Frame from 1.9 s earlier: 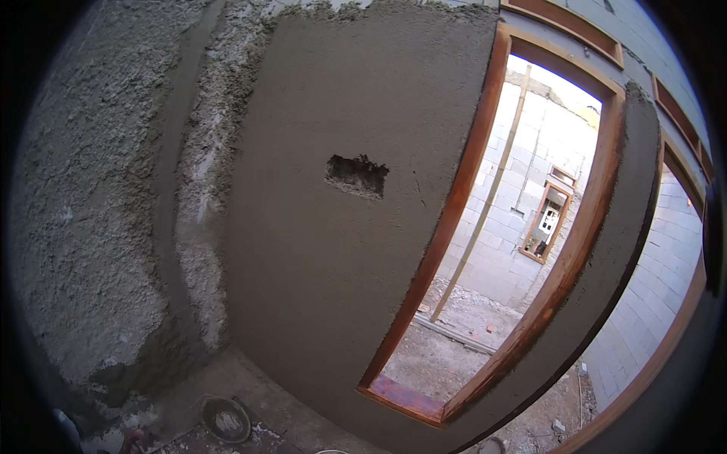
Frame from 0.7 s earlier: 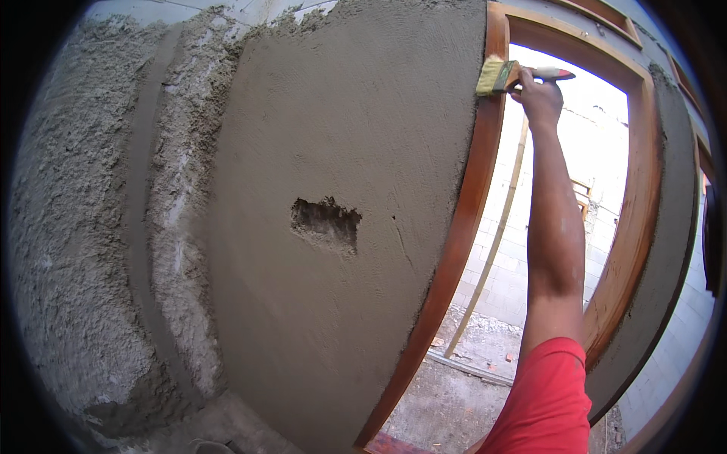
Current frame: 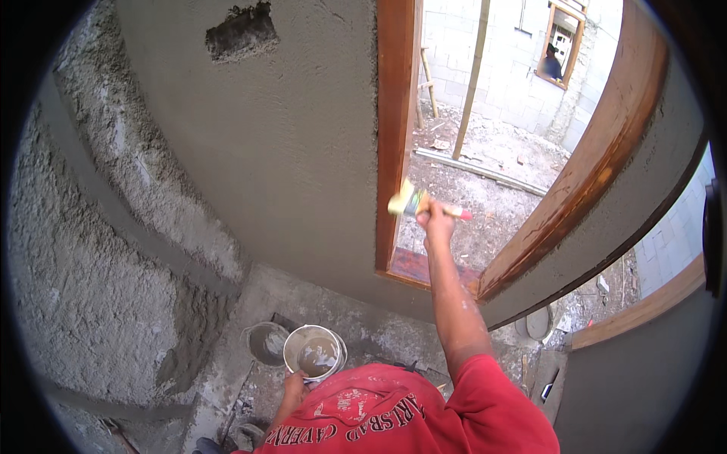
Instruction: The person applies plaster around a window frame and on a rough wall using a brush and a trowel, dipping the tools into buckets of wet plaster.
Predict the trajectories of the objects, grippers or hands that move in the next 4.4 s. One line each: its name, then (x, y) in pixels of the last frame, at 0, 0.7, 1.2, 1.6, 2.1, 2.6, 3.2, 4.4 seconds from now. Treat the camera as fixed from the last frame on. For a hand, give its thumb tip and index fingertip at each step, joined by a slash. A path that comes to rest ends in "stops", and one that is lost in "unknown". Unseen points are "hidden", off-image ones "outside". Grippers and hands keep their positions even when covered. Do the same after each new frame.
paintbrush with red-tipped handle: (421, 203) (384, 362) (403, 245) (419, 233) (462, 255) (384, 273) outside outside
small white bucket: (315, 353) (312, 409) (301, 421) (317, 401) (338, 394) (332, 391) outside outside
left hand: (309, 374)/(301, 360) (306, 426)/(297, 412) (298, 443)/(288, 432) (316, 425)/(304, 415) (334, 421)/(324, 414) (349, 419)/(328, 416) (382, 453)/outside outside
right hand: (439, 200)/(436, 201) (416, 347)/(420, 343) (405, 254)/(412, 260) (410, 260)/(416, 263) (464, 279)/(470, 275) (425, 257)/(426, 251) (370, 443)/(360, 444) (416, 414)/(395, 401)

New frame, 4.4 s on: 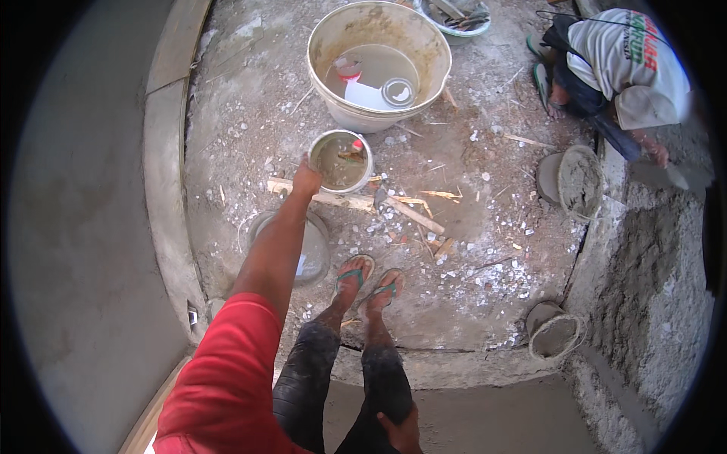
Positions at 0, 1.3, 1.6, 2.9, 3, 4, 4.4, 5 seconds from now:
paintbrush with red-tipped handle: (351, 152) (298, 213) (298, 213) hidden hidden hidden hidden hidden
rectangular plastering trowel with white handle: (195, 314) (195, 314) (195, 314) (195, 314) (195, 314) (195, 314) (195, 314) (180, 306)
left hand: (318, 170)/(310, 155) (171, 450)/(184, 438) unknown
right hand: (380, 415)/(412, 400) (346, 422)/(371, 394) outside/(222, 441) (306, 406)/(302, 399) (297, 407)/(292, 398) (165, 322)/(161, 312) (198, 312)/(195, 312) (187, 303)/(178, 306)

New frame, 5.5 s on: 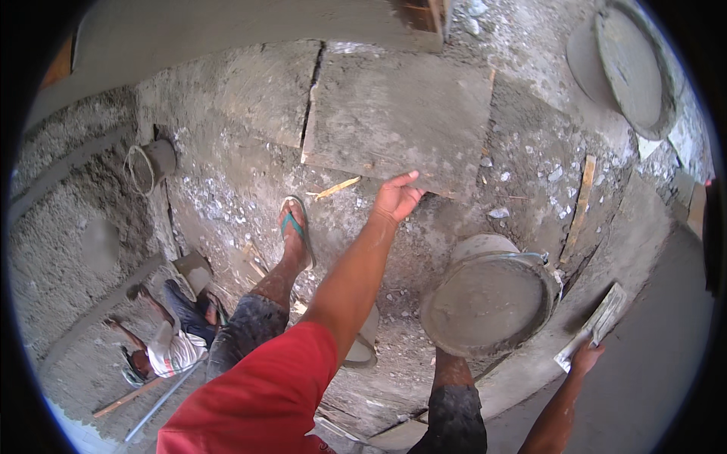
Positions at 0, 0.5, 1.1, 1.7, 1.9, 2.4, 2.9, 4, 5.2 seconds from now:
rectangular plastering trowel with white handle: (592, 327) (613, 410) (230, 257) (95, 193) (95, 187) (79, 214) (112, 196) (116, 187) (104, 212)
square mortar-covered tile: (398, 119) (266, 211) (115, 237) (124, 202) (123, 192) (130, 191) (117, 211) (111, 224) (128, 214)
left hand: (414, 171)/(420, 163) (294, 277)/(291, 282) (121, 264)/(124, 261) (121, 216)/(124, 213) (117, 209)/(121, 205) (119, 210)/(125, 204) (104, 222)/(110, 217) (97, 241)/(101, 237) (101, 232)/(108, 224)
right hand: (590, 338)/(601, 343) (593, 430)/(610, 421) (240, 332)/(253, 268) (93, 193)/(96, 178) (91, 184)/(97, 171) (73, 201)/(80, 197) (108, 187)/(116, 183) (113, 182)/(123, 177) (102, 204)/(111, 202)

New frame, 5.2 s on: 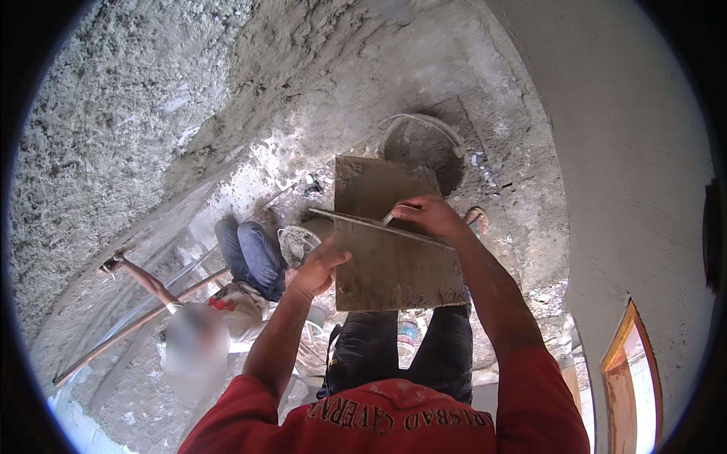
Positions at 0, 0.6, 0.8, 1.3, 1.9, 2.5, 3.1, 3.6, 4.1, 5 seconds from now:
rectangular plastering trowel with white handle: (384, 226) (399, 201) (415, 224) (491, 282) (491, 374) (482, 329) (506, 296) (504, 299) (545, 309) (523, 260)
square mortar-covered tile: (396, 235) (380, 245) (374, 250) (382, 244) (485, 299) (538, 310) stops
gray mortar bucket with wire handle: (421, 155) (421, 155) (421, 155) (421, 155) (421, 155) (421, 155) (421, 155) (421, 155) (421, 154) (413, 139)
left hand: (349, 255)/(356, 233) (344, 273)/(347, 247) (331, 277)/(334, 249) (349, 298)/(358, 267) (499, 347)/(499, 329) (489, 345)/(491, 341) (506, 271)/(510, 264) (501, 208)/(501, 200) (407, 162)/(393, 155) (382, 150)/(366, 153)
right hand: (395, 215)/(396, 210) (429, 207)/(433, 205) (432, 217)/(435, 213) (497, 288)/(499, 288) (494, 375)/(493, 379) (474, 331)/(476, 332) (494, 298)/(491, 298) (494, 298)/(499, 300) (543, 305)/(539, 309) (514, 256)/(522, 259)

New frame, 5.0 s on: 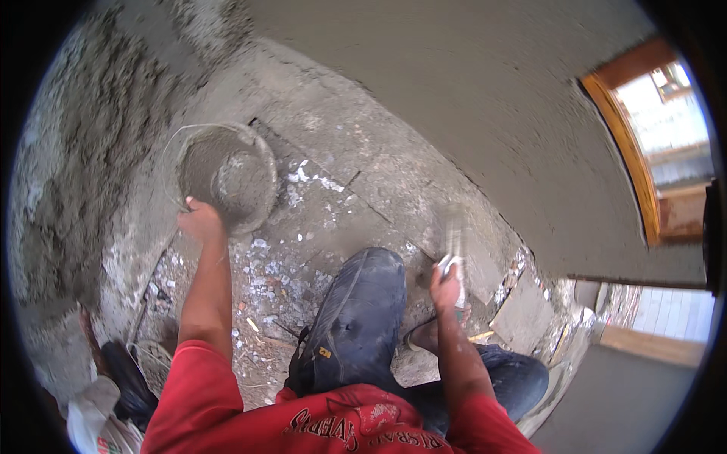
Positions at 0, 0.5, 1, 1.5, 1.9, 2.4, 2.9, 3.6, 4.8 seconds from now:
rectangular plastering trowel with white handle: (453, 259) (395, 214) (417, 184) (378, 159) (383, 167) (403, 232) (449, 202) (321, 148) (497, 272)
left hand: (190, 196)/(184, 215) (189, 195)/(178, 217) (190, 195)/(178, 219) (188, 192)/(176, 219) (190, 192)/(177, 220) (186, 196)/(176, 223) (189, 192)/(175, 221) (185, 208)/(182, 219) (175, 198)/(179, 218)
right hand: (436, 262)/(453, 263) (394, 230)/(405, 222) (401, 200)/(412, 197) (385, 159)/(384, 170) (394, 172)/(392, 182) (418, 238)/(423, 237) (448, 193)/(460, 193) (322, 165)/(336, 150) (489, 266)/(488, 277)

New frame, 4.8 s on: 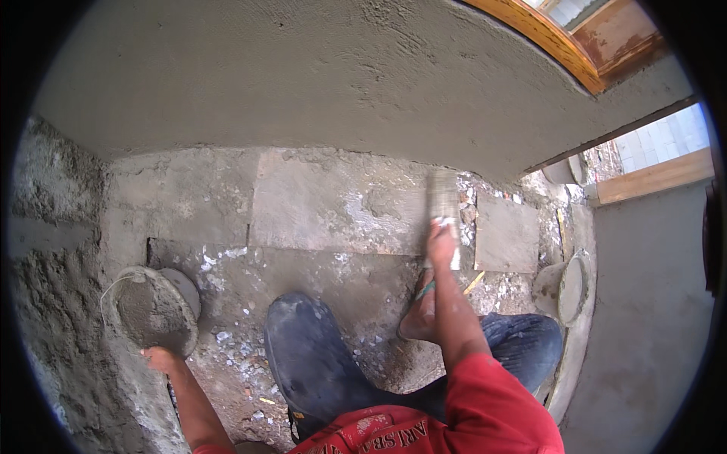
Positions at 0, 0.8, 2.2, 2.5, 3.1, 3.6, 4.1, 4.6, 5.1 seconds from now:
rectangular plastering trowel with white handle: (442, 220) (435, 211) (377, 238) (353, 179) (274, 175) (140, 268) (345, 202) (317, 172) (180, 220)
left hand: (137, 351)/(154, 360) (137, 352)/(153, 369) (140, 349)/(154, 368) (138, 346)/(153, 368) (144, 348)/(158, 361) (153, 354)/(164, 349) (150, 357)/(157, 352) (151, 372)/(159, 364) (153, 346)/(162, 342)
right hand: (429, 221)/(437, 229) (419, 194)/(414, 214) (384, 233)/(392, 217) (353, 176)/(369, 164) (294, 188)/(315, 164) (162, 289)/(159, 281) (358, 206)/(373, 186) (322, 171)/(336, 164) (208, 232)/(195, 215)

